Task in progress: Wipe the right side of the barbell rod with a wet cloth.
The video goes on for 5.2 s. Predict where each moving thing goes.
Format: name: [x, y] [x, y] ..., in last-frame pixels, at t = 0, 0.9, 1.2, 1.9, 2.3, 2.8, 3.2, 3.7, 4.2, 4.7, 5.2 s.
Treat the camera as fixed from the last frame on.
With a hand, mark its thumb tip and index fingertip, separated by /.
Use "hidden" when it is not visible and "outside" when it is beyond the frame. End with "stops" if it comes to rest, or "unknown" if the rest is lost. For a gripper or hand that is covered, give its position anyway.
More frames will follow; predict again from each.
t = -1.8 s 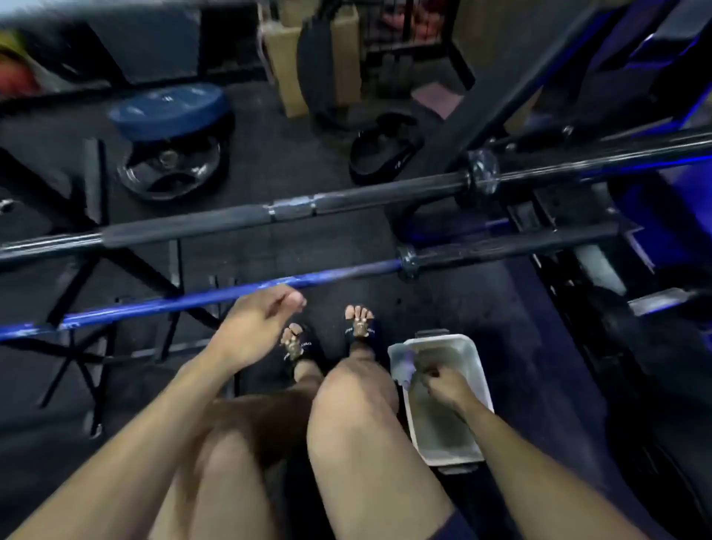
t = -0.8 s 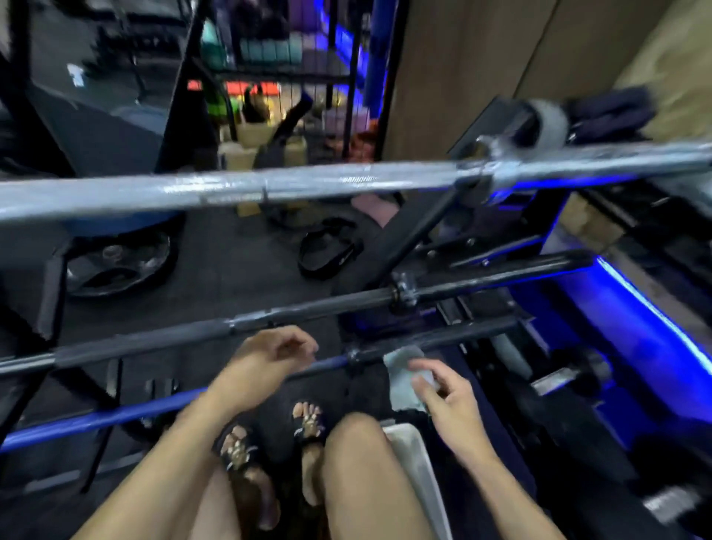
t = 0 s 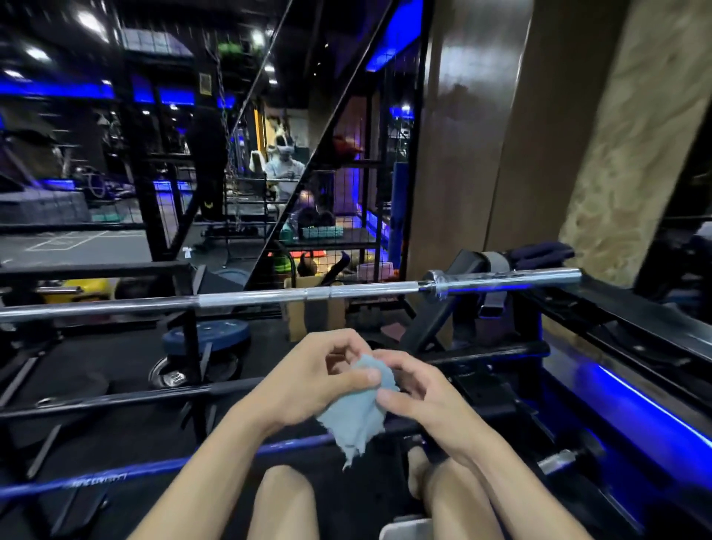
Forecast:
light blue cloth: [356, 411] [481, 342] [487, 338] [475, 261] [433, 252] [424, 259] [423, 261] [429, 266] [438, 256] [440, 276] [443, 271]
left hand: [383, 375]/[369, 373] [472, 334]/[470, 326] [454, 339]/[468, 339] [425, 274]/[419, 272] [434, 279]/[425, 283] [434, 279]/[427, 277] [435, 278]/[428, 277] [434, 277]/[428, 279] [434, 278]/[427, 276] [435, 278]/[429, 279] [433, 277]/[431, 265]
right hand: [374, 391]/[367, 367] [489, 338]/[484, 328] [513, 328]/[500, 320] [466, 266]/[470, 251] [428, 255]/[435, 251] [426, 261]/[423, 268] [425, 257]/[440, 265] [431, 266]/[440, 274] [439, 260]/[442, 261] [442, 281]/[435, 275] [445, 276]/[439, 269]

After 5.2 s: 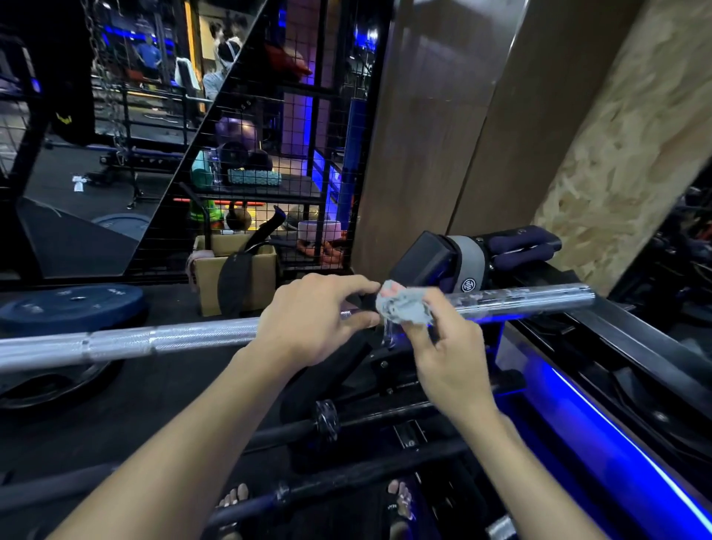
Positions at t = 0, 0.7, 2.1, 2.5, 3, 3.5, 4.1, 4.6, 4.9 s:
light blue cloth: [402, 305] [391, 287] [399, 287] [390, 286] [414, 266] [398, 298] [399, 301] [401, 331] [446, 265]
left hand: [381, 308]/[380, 281] [380, 309]/[377, 291] [374, 322]/[381, 286] [373, 319]/[379, 290] [371, 320]/[374, 291] [371, 323]/[367, 308] [369, 329]/[377, 288] stops
right hand: [404, 314]/[393, 301] [395, 292]/[391, 293] [402, 293]/[390, 279] [402, 301]/[389, 287] [415, 270]/[408, 263] [402, 309]/[393, 298] [401, 312]/[393, 297] [404, 345]/[397, 324] [456, 261]/[457, 274]

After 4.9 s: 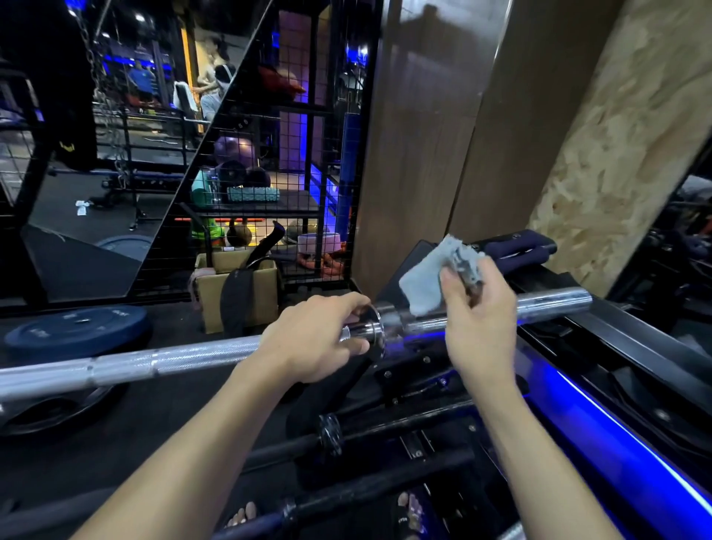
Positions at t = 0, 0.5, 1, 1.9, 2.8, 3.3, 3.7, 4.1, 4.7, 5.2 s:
light blue cloth: [436, 275] [377, 310] [427, 264] [392, 286] [378, 327] [399, 280] [388, 305] [446, 308] [381, 309] [409, 278]
right hand: [446, 271]/[447, 283] [389, 315]/[382, 302] [424, 258]/[424, 253] [404, 284]/[389, 273] [394, 331]/[379, 321] [416, 287]/[410, 273] [403, 308]/[389, 300] [453, 300]/[441, 294] [400, 312]/[384, 303] [431, 287]/[412, 268]

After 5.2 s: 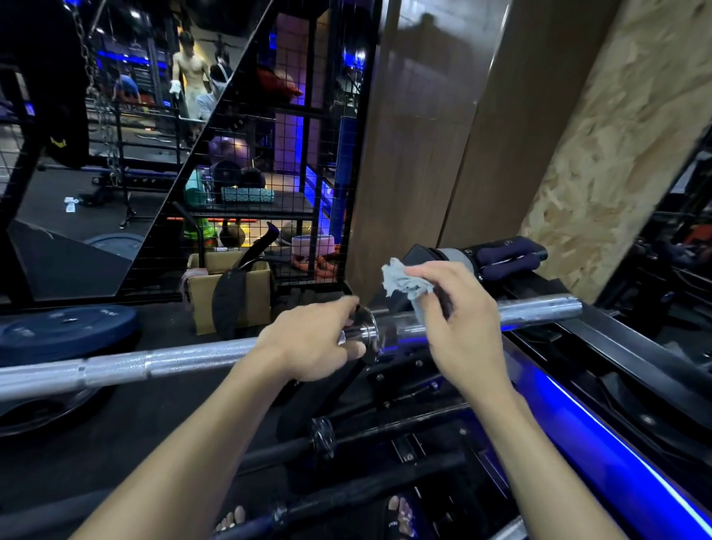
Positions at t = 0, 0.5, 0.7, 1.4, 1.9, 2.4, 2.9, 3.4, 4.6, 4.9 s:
light blue cloth: [405, 283] [376, 320] [368, 365] [368, 364] [406, 356] [368, 373] [380, 291] [408, 283] [436, 380] [408, 311]
left hand: [363, 344]/[362, 302] [360, 343]/[367, 305] [361, 343]/[367, 306] [353, 344]/[366, 319] [362, 344]/[369, 305] [358, 342]/[366, 311] [363, 346]/[364, 305] [363, 345]/[360, 306] [363, 347]/[368, 299] [384, 356]/[371, 299]
right hand: [426, 292]/[408, 273] [404, 327]/[381, 313] [398, 377]/[372, 358] [400, 364]/[366, 350] [419, 352]/[404, 334] [392, 387]/[373, 372] [391, 288]/[379, 279] [421, 275]/[410, 268] [442, 367]/[437, 362] [413, 299]/[409, 295]

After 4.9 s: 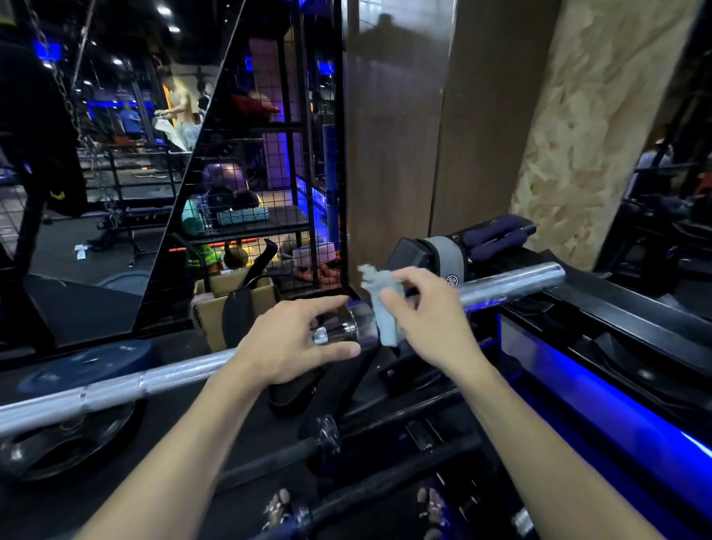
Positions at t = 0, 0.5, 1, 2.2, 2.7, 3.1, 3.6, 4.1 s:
light blue cloth: [383, 301] [365, 305] [404, 304] [375, 326] [432, 306] [448, 263] [433, 301] [430, 301]
left hand: [362, 346]/[349, 296] [359, 334]/[348, 287] [358, 333]/[347, 288] [359, 336]/[349, 287] [361, 336]/[351, 293] [375, 328]/[346, 323] [377, 343]/[348, 288] [378, 350]/[353, 292]
right hand: [385, 289]/[382, 286] [374, 298]/[372, 303] [417, 295]/[417, 302] [397, 338]/[374, 307] [456, 311]/[430, 284] [462, 254]/[469, 264] [442, 309]/[429, 286] [437, 306]/[422, 299]

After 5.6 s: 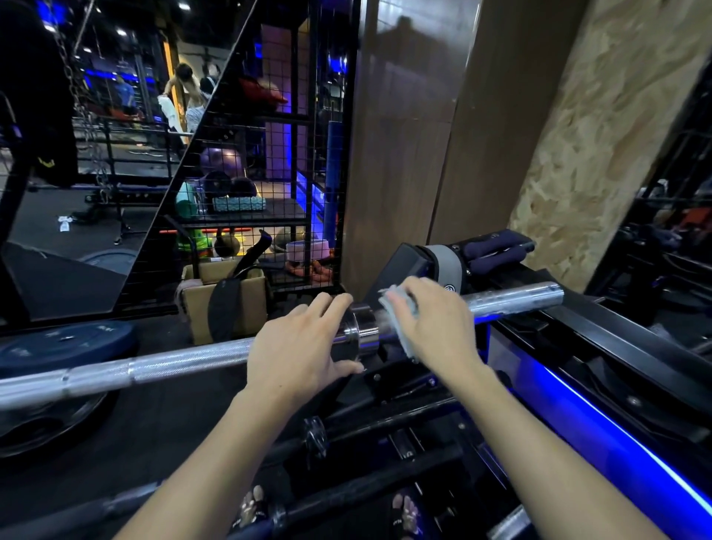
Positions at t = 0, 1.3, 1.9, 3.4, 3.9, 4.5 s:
light blue cloth: [397, 315] [381, 321] [414, 356] [420, 432] [398, 292] [431, 304]
left hand: [372, 359]/[350, 289] [377, 355]/[361, 299] [369, 333]/[366, 309] [420, 376]/[421, 381] [355, 293]/[342, 318] [351, 289]/[344, 316]
right hand: [391, 293]/[406, 309] [374, 304]/[376, 317] [427, 326]/[414, 341] [426, 404]/[399, 400] [421, 316]/[402, 278] [429, 316]/[429, 282]

